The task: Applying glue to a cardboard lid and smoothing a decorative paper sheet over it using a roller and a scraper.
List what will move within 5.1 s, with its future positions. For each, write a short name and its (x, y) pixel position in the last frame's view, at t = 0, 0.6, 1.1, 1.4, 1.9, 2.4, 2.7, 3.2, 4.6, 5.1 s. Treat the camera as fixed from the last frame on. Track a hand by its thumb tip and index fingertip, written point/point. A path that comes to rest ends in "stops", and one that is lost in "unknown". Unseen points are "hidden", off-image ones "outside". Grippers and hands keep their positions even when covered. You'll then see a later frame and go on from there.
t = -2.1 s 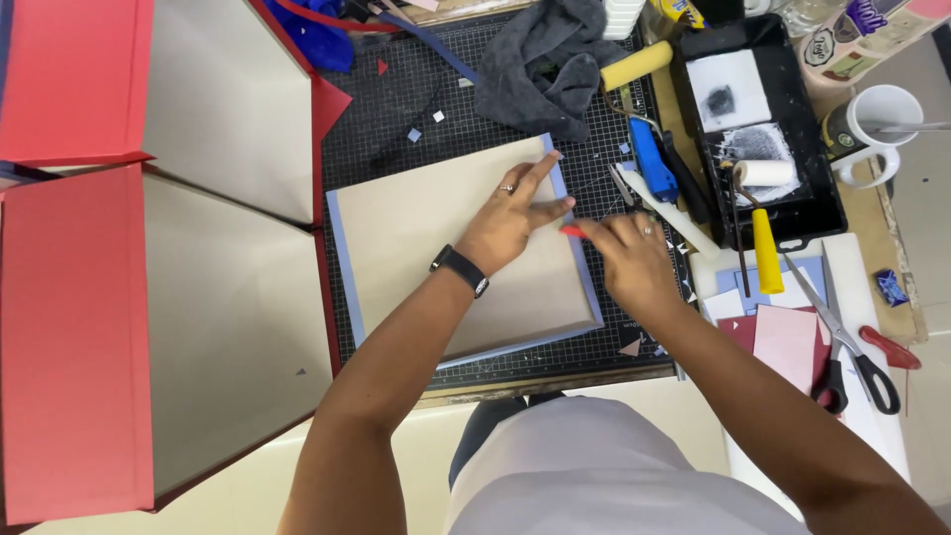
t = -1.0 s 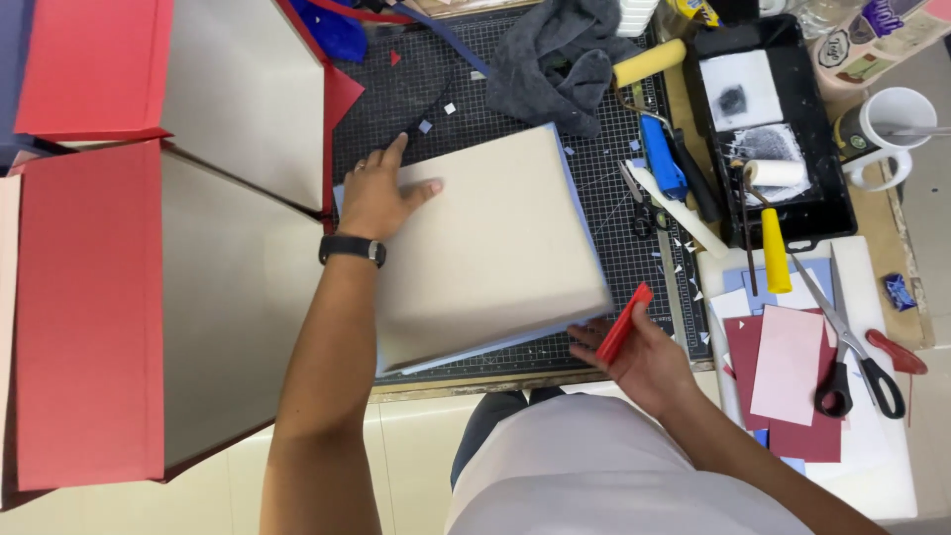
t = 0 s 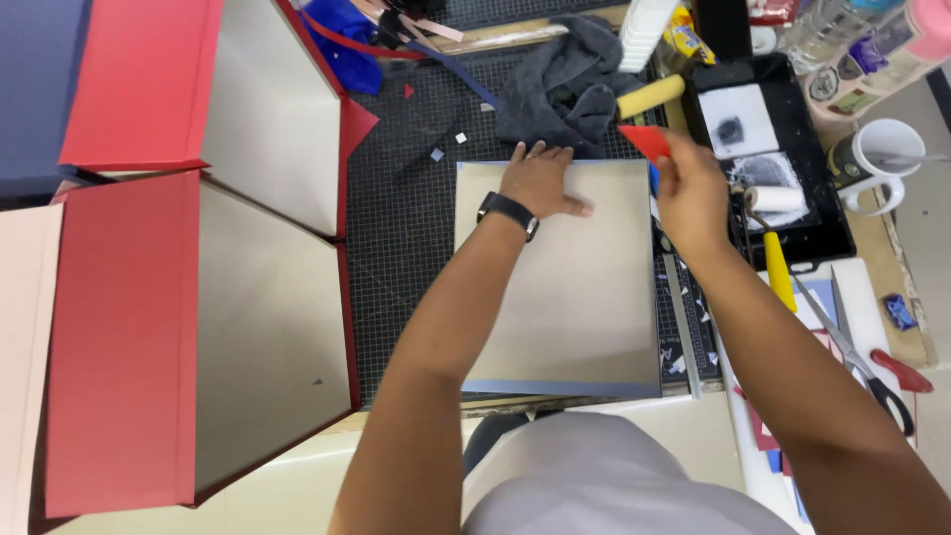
red plastic scraper: (648, 143) (579, 167) (587, 172) (588, 181) (589, 168) (583, 173) (589, 177) (548, 164) (482, 178) (457, 172)
left hand: (593, 213)/(570, 150) (580, 209)/(557, 172) (573, 213)/(543, 120) (560, 210)/(523, 162) (557, 217)/(525, 169) (552, 214)/(524, 169) (549, 219)/(527, 175) (543, 223)/(525, 177) (530, 260)/(512, 220) (530, 265)/(512, 228)
right hand: (657, 155)/(664, 133) (597, 176)/(580, 156) (596, 184)/(581, 165) (601, 197)/(585, 177) (600, 182)/(587, 160) (607, 181)/(589, 164) (611, 188)/(593, 174) (577, 172)/(556, 160) (505, 181)/(484, 168) (480, 180)/(459, 166)

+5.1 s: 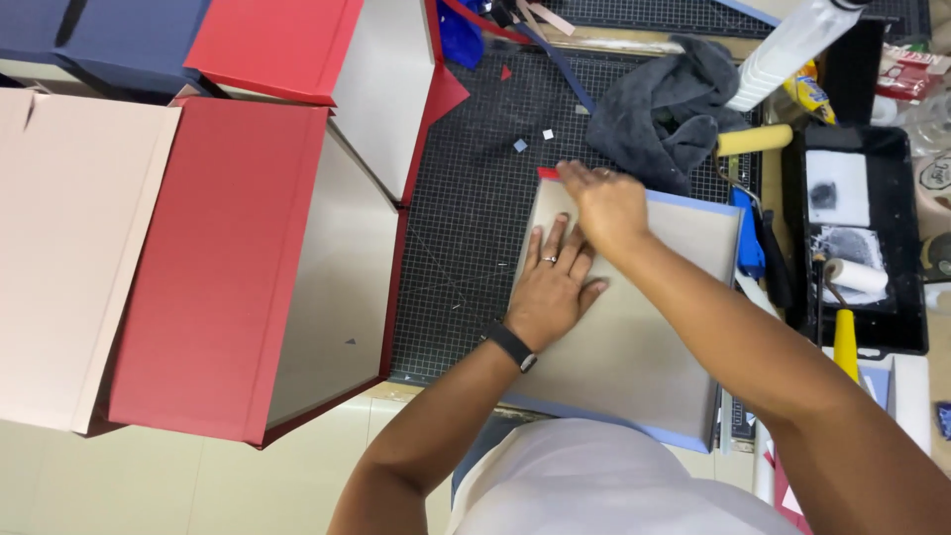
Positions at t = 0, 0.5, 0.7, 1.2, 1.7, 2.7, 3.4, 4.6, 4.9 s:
cardboard lid with blue paper edges: (624, 308) (625, 306) (625, 303) (628, 305) (629, 307) (598, 277) (550, 306) (565, 315) (565, 317)
red plastic scraper: (554, 174) (555, 186) (557, 173) (670, 179) (693, 212) (701, 196) (679, 304) (712, 340) (671, 212)
left hand: (607, 287)/(596, 244) (607, 284)/(596, 244) (608, 283)/(597, 240) (610, 286)/(599, 240) (611, 285)/(601, 239) (460, 319)/(466, 253) (601, 211)/(587, 188) (638, 228)/(628, 207) (640, 229)/(629, 208)
right hand: (575, 188)/(558, 168) (576, 207)/(563, 187) (577, 196)/(561, 172) (703, 192)/(677, 171) (699, 233)/(688, 208) (715, 205)/(704, 189) (705, 310)/(679, 297) (712, 353)/(713, 327) (676, 218)/(672, 202)

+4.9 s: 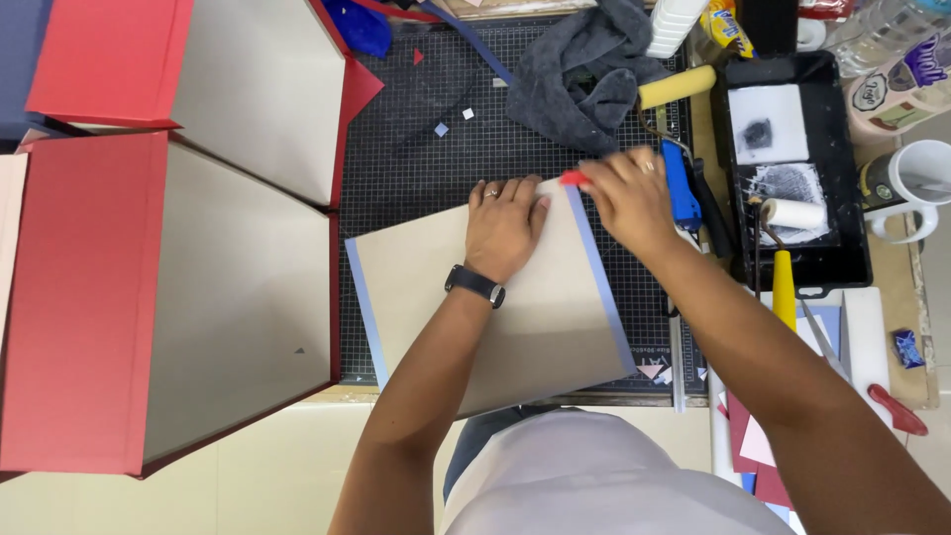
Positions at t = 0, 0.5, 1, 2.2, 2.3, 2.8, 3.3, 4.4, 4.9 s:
red plastic scraper: (576, 178) (577, 177) (573, 173) (594, 186) (591, 222) (576, 180) (580, 160) (576, 159) (584, 167)
right hand: (582, 184)/(577, 169) (582, 182)/(577, 169) (579, 176)/(575, 166) (608, 197)/(600, 180) (605, 232)/(594, 210) (587, 194)/(577, 167) (595, 179)/(585, 157) (598, 183)/(586, 156) (613, 185)/(594, 163)

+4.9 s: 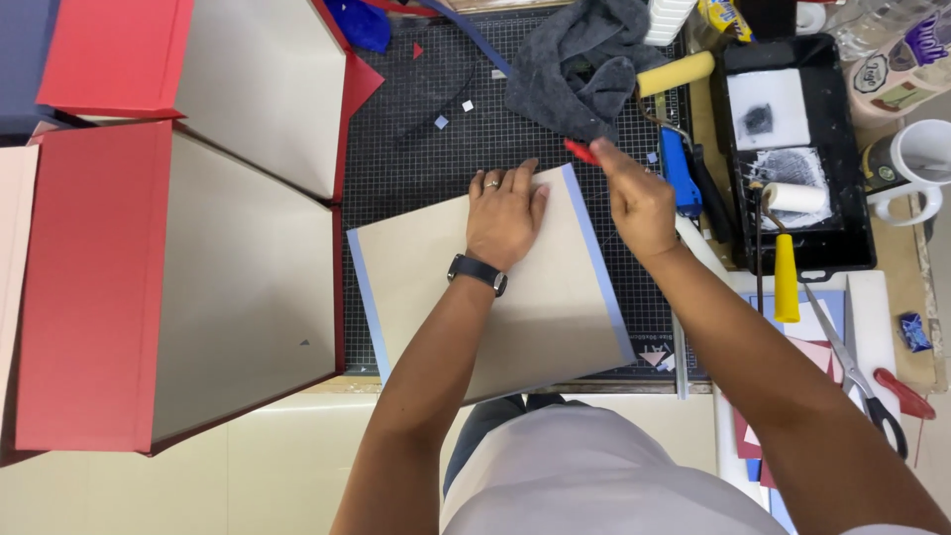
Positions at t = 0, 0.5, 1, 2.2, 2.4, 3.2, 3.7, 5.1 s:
red plastic scraper: (582, 152) (627, 347) (622, 332) (637, 341) (634, 336) (571, 153) (588, 160) (665, 297)
right hand: (612, 169)/(593, 147) (676, 360)/(633, 345) (656, 337)/(630, 322) (654, 345)/(634, 327) (654, 338)/(629, 325) (581, 158)/(567, 142) (584, 166)/(582, 145) (659, 317)/(665, 283)

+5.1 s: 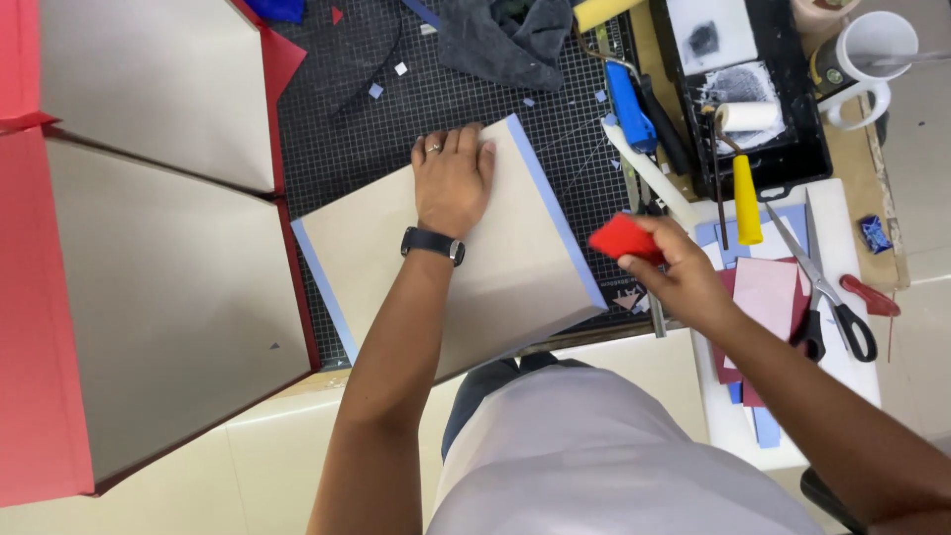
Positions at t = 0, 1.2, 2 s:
red plastic scraper: (626, 241) (618, 261) (528, 80)
right hand: (622, 262)/(624, 226) (609, 259)/(613, 255) (521, 87)/(535, 79)

